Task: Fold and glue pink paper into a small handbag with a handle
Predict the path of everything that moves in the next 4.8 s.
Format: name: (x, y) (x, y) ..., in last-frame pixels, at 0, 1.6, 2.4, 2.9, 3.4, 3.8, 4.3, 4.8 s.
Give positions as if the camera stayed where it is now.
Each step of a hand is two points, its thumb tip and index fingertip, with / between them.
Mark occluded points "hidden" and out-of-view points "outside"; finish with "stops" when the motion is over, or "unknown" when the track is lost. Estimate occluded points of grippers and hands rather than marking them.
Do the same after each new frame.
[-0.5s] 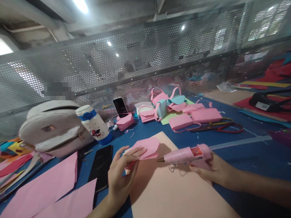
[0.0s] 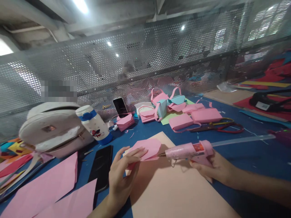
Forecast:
pink hot glue gun: (193, 152) (251, 146) stops
unfinished pink paper handbag with open flap: (143, 153) (136, 160) (145, 181) (152, 182) (152, 186) (153, 188) (153, 190) (152, 193)
left hand: (137, 159)/(140, 163) (133, 162)/(135, 165) (137, 178)/(143, 185) (143, 182)/(150, 189) (152, 186)/(155, 196) (155, 189)/(158, 200) (157, 191)/(160, 202) (159, 193)/(162, 205)
right hand: (188, 164)/(187, 169) (270, 149)/(275, 145) (166, 172)/(165, 170) (170, 174)/(171, 179) (169, 180)/(171, 188) (170, 184)/(172, 191) (170, 188)/(172, 196) (170, 190)/(173, 198)

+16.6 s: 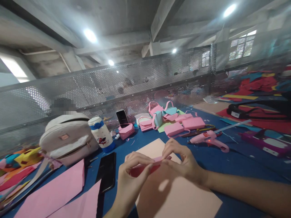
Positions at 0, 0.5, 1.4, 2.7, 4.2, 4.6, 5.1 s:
left hand: (154, 162)/(155, 167) (153, 163)/(154, 169) (157, 168)/(158, 175) (156, 166)/(161, 166) (156, 166)/(158, 165) (154, 161)/(156, 167) (151, 159)/(153, 164)
right hand: (163, 161)/(165, 164) (162, 160)/(165, 164) (162, 169)/(163, 171) (161, 165)/(165, 168) (160, 166)/(162, 168) (162, 167)/(157, 164) (162, 164)/(158, 163)

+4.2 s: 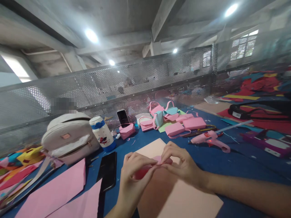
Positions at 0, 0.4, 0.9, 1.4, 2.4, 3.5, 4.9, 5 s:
left hand: (157, 165)/(159, 165) (155, 161)/(157, 166) (152, 159)/(154, 163) (152, 158)/(154, 164) (151, 158)/(153, 163) (156, 163)/(156, 166) (156, 166)/(159, 171) (155, 165)/(158, 170)
right hand: (161, 165)/(163, 167) (163, 166)/(158, 164) (163, 163)/(159, 162) (163, 162)/(158, 161) (162, 160)/(160, 160) (163, 161)/(164, 163) (164, 162)/(166, 166) (164, 160)/(167, 164)

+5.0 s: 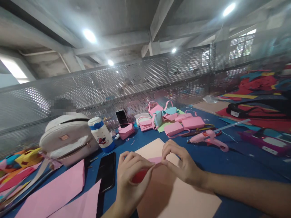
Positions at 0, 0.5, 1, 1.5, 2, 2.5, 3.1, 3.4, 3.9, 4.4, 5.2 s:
unfinished pink paper handbag with open flap: (149, 168) (148, 168) (153, 174) (153, 173) (151, 171) (147, 161) (145, 159) (150, 164) (158, 193) (157, 198) (156, 201)
left hand: (153, 165)/(156, 170) (154, 161)/(156, 168) (155, 166)/(156, 172) (154, 164)/(154, 171) (151, 161)/(151, 169) (137, 144)/(135, 148) (140, 146)/(139, 143) (149, 153)/(147, 149) (158, 177)/(160, 174) (157, 169)/(157, 169) (159, 169)/(160, 173)
right hand: (162, 160)/(166, 164) (160, 165)/(160, 166) (159, 167)/(160, 171) (159, 166)/(160, 171) (161, 163)/(162, 167) (166, 145)/(174, 157) (189, 176)/(188, 185) (189, 172)/(188, 175) (153, 161)/(155, 162) (157, 164)/(160, 166) (158, 169)/(159, 170)

